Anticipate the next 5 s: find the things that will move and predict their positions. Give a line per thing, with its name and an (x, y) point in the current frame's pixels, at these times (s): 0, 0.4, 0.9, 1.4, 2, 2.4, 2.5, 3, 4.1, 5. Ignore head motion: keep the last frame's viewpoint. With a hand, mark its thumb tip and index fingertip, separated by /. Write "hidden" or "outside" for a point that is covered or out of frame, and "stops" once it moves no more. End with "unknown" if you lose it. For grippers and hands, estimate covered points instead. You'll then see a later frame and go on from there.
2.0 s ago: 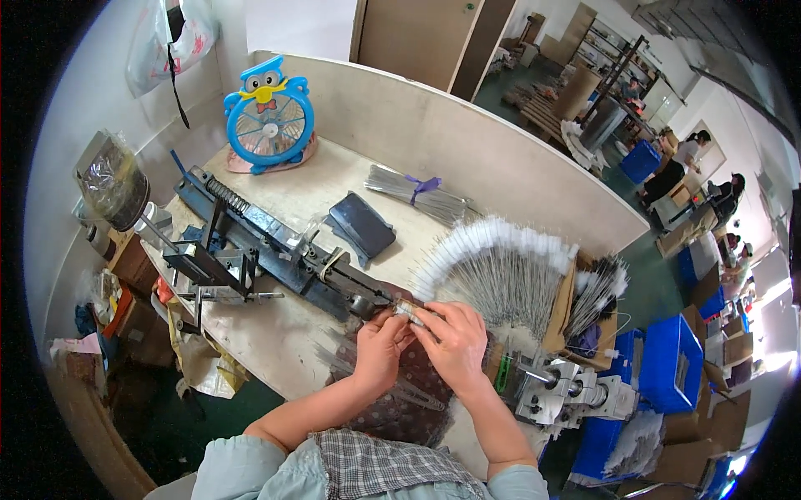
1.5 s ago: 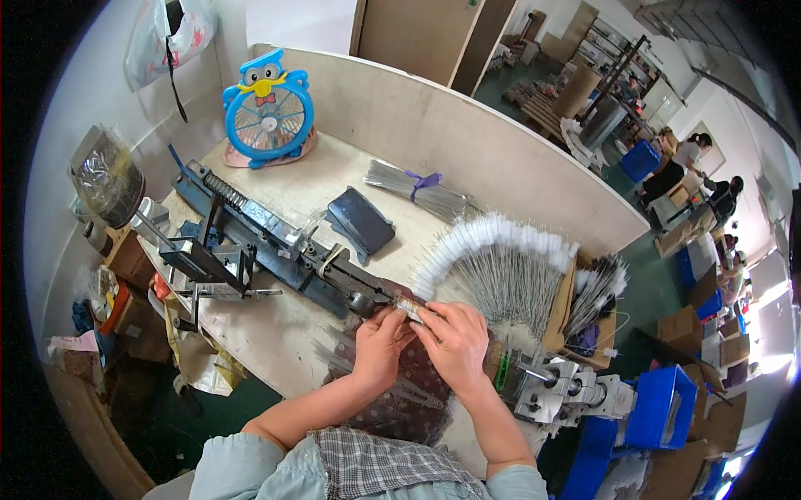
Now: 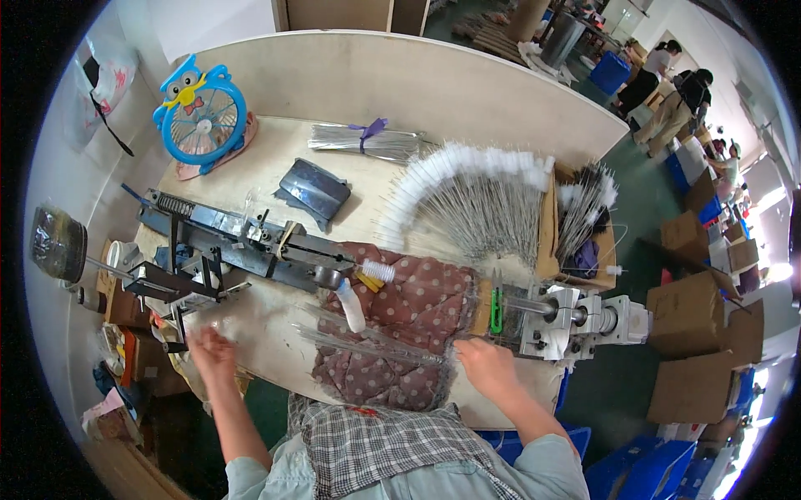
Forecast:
small brass bristle clip: (369, 281) (369, 281) (369, 281) (369, 281) (369, 281) (369, 281) (369, 281) (369, 281) (372, 302) (434, 280)
white clamp lever handle: (352, 309) (352, 309) (380, 312) (299, 288) (299, 288) (299, 288) (297, 291) (353, 306) (345, 304) (345, 304)
wire-stem white bristle brush: (380, 271) (380, 271) (380, 271) (427, 308) hidden hidden hidden hidden hidden hidden
wire-stem white bristle brush: hidden hidden hidden (503, 211) (434, 275) (349, 267) (344, 270) (343, 265) (361, 270) (361, 270)
left hand: (191, 326)/(203, 325) (185, 333)/(196, 331) (368, 294)/(380, 299) (431, 326)/(442, 329) (445, 306)/(446, 290) (320, 312)/(327, 311) (299, 297)/(317, 301) (359, 298)/(346, 308) (229, 297)/(238, 301) (413, 283)/(420, 285)
right hand: (462, 354)/(459, 347) (475, 352)/(467, 347) (465, 349)/(460, 341) (551, 291)/(546, 273) (483, 298)/(487, 292) (363, 274)/(368, 268) (356, 270)/(360, 267) (371, 268)/(373, 261) (382, 308)/(387, 295) (443, 284)/(441, 271)

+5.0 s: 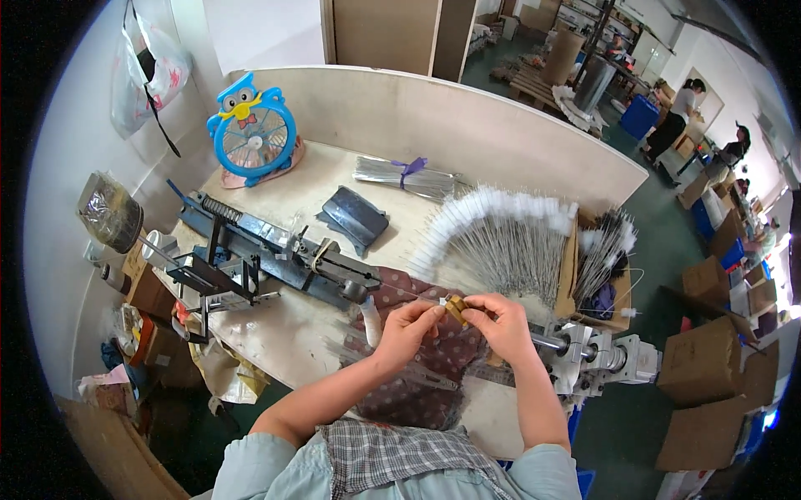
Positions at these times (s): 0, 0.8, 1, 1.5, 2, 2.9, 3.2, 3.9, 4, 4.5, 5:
small brass bristle clip: (457, 309) (413, 289) (412, 296) (407, 296) (409, 292) stops
wire-stem white bristle brush: (413, 295) (413, 295) (413, 295) (386, 290) (394, 286) (383, 292) stops
left hand: (438, 311)/(444, 314) (397, 296)/(404, 301) (389, 293)/(407, 307) (380, 289)/(399, 294) (393, 295)/(397, 294) (387, 295)/(398, 294) (394, 297)/(399, 292) (397, 298)/(400, 294) (391, 296)/(398, 294) (369, 293)/(392, 296) (400, 298)/(399, 292)
right hand: (465, 314)/(464, 302) (415, 292)/(418, 285) (414, 293)/(420, 288) (401, 302)/(406, 278) (414, 307)/(412, 289) (404, 304)/(404, 284) (412, 307)/(411, 290) (413, 307)/(413, 290) (412, 306)/(412, 289) (406, 303)/(414, 280) (416, 311)/(415, 292)

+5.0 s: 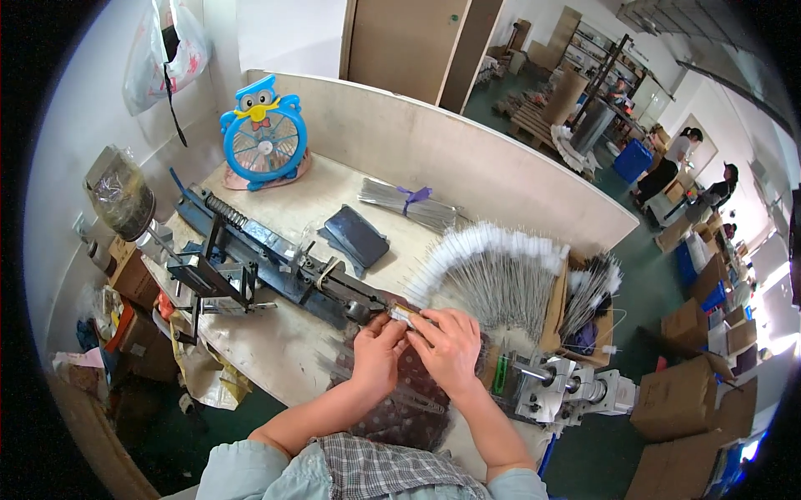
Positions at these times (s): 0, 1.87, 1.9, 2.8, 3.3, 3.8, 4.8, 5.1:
small brass bristle clip: (405, 312) (397, 337) stops
white clamp lever handle: hidden (337, 314) (337, 314) (337, 314) (337, 314) (337, 314) (339, 319) (378, 345)
wire-stem white bristle brush: (402, 315) (426, 321) (426, 321) (426, 321) (436, 342) (431, 323) hidden hidden
wire-stem white bristle brush: hidden (414, 381) (415, 379) (503, 337) (585, 272) (468, 318) (379, 310) (383, 304)
black bristle dispenser lever: (195, 324) (178, 320) (189, 320) (198, 323) stops
left hand: (401, 322)/(399, 315) (187, 331)/(188, 323) (194, 333)/(194, 324) (353, 340)/(380, 364) (477, 370)/(485, 352) (476, 341)/(484, 322) (331, 310)/(356, 325) (393, 350)/(366, 358)
right hand: (415, 335)/(417, 318) (443, 396)/(444, 394) (444, 396)/(445, 394) (527, 375)/(519, 369) (580, 338)/(581, 329) (496, 357)/(497, 351) (393, 316)/(397, 315) (393, 315)/(399, 315)

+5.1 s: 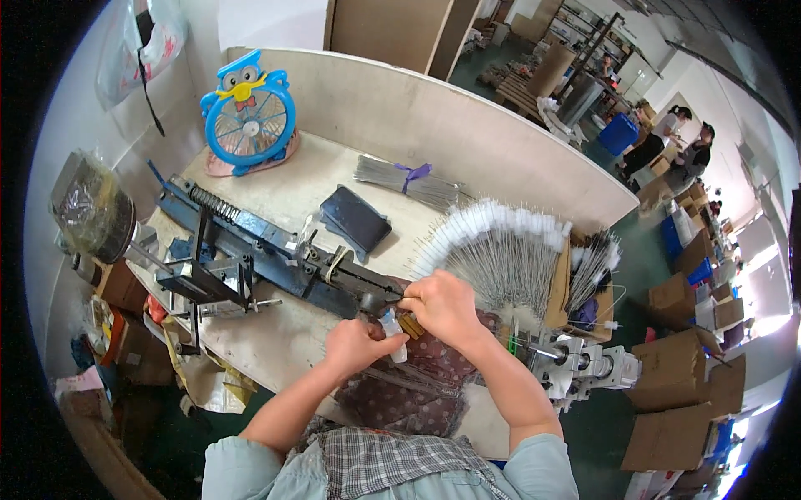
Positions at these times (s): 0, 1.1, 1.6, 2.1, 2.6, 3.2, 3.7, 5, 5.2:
small brass bristle clip: (409, 325) (411, 340) (456, 311) (461, 334) (426, 305) (416, 307) (419, 306) (420, 301) (420, 299)
wire-stem white bristle brush: (402, 296) (431, 306) (431, 306) (431, 306) (431, 306) (426, 304) (433, 306) (425, 306) (425, 304)
left hand: (406, 338)/(377, 348) (248, 309)/(261, 313) (361, 334)/(366, 338) (434, 319)/(439, 324) (409, 309)/(418, 317) (387, 299)/(408, 302) (412, 311)/(413, 310) stops
right hand: (405, 303)/(410, 302) (412, 346)/(421, 336) (465, 321)/(467, 310) (471, 338)/(471, 324) (430, 305)/(433, 296) (414, 315)/(423, 294) (433, 323)/(435, 306) (432, 322)/(434, 305) (430, 318)/(431, 302)

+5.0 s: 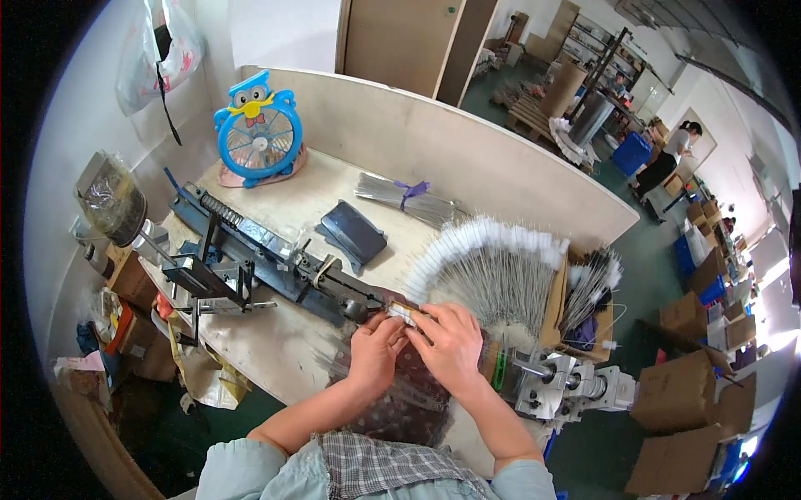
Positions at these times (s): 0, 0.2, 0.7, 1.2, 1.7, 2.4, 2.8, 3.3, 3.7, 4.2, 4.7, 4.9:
small brass bristle clip: (405, 311) (406, 309) (405, 311) (406, 321) (392, 324) stops
white clamp lever handle: (372, 342) (372, 342) (372, 342) (372, 342) (372, 342) (372, 342) (384, 339) (333, 314) (333, 314) (333, 314) (386, 349) (379, 345)
wire-stem white bristle brush: (402, 312) (402, 311) (401, 312) (407, 320) (420, 319) (420, 319) (420, 319) (420, 319) (415, 339) hidden hidden hidden
wire-stem white bristle brush: hidden hidden hidden hidden (401, 377) (410, 376) (441, 381) (527, 317) (507, 305) (411, 315) (380, 308) (383, 306)
left hand: (396, 318)/(396, 318) (398, 318)/(398, 316) (399, 317)/(399, 317) (359, 309)/(394, 314) (263, 330)/(271, 326) (264, 336)/(275, 332) (377, 323)/(392, 333) (429, 387)/(434, 395) (482, 344)/(483, 338) (374, 367)/(378, 355) (372, 329)/(372, 349) (377, 345)/(364, 350)
right hand: (415, 332)/(418, 315) (414, 328)/(415, 312) (413, 329)/(414, 311) (430, 343)/(434, 331) (434, 391)/(435, 381) (448, 391)/(443, 382) (453, 392)/(451, 381) (551, 362)/(552, 350) (512, 339)/(514, 333) (421, 329)/(427, 324) (390, 312)/(392, 310) (394, 315)/(396, 309)

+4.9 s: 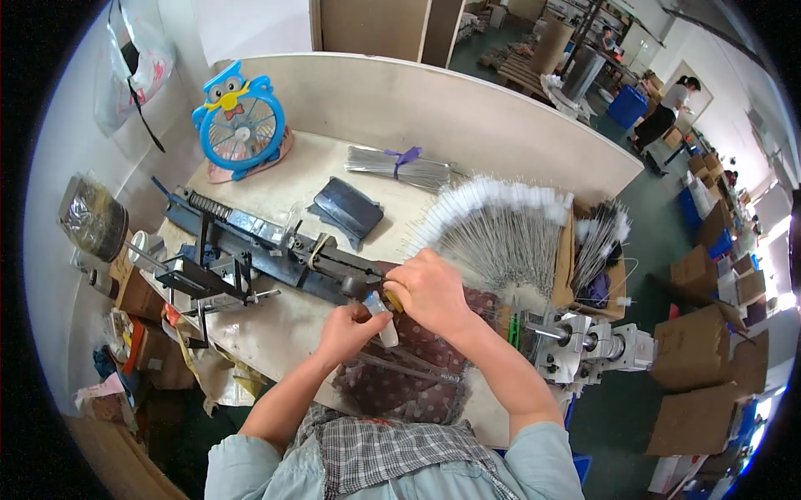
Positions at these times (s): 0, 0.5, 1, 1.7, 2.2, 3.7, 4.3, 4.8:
small brass bristle clip: (393, 300) (389, 297) (398, 310) (452, 297) (455, 312) (403, 285) stops
white clamp lever handle: (383, 321) (369, 312) (369, 315) (369, 315) (369, 315) hidden hidden hidden
wire-stem white bristle brush: (382, 280) (407, 285) (407, 285) (407, 285) (407, 285) (394, 283) (400, 286) (400, 287)
left hand: (383, 321)/(371, 328) (379, 324)/(371, 318) (251, 297)/(261, 304) (426, 307)/(432, 310) (420, 298)/(424, 301) (395, 291)/(399, 288) (389, 287)/(398, 289) (378, 288)/(394, 291)
right hand: (395, 288)/(396, 281) (392, 308)/(396, 295) (408, 317)/(412, 309) (463, 303)/(463, 290) (466, 317)/(466, 302) (412, 301)/(411, 283) (411, 304)/(411, 279) (404, 296)/(412, 273)

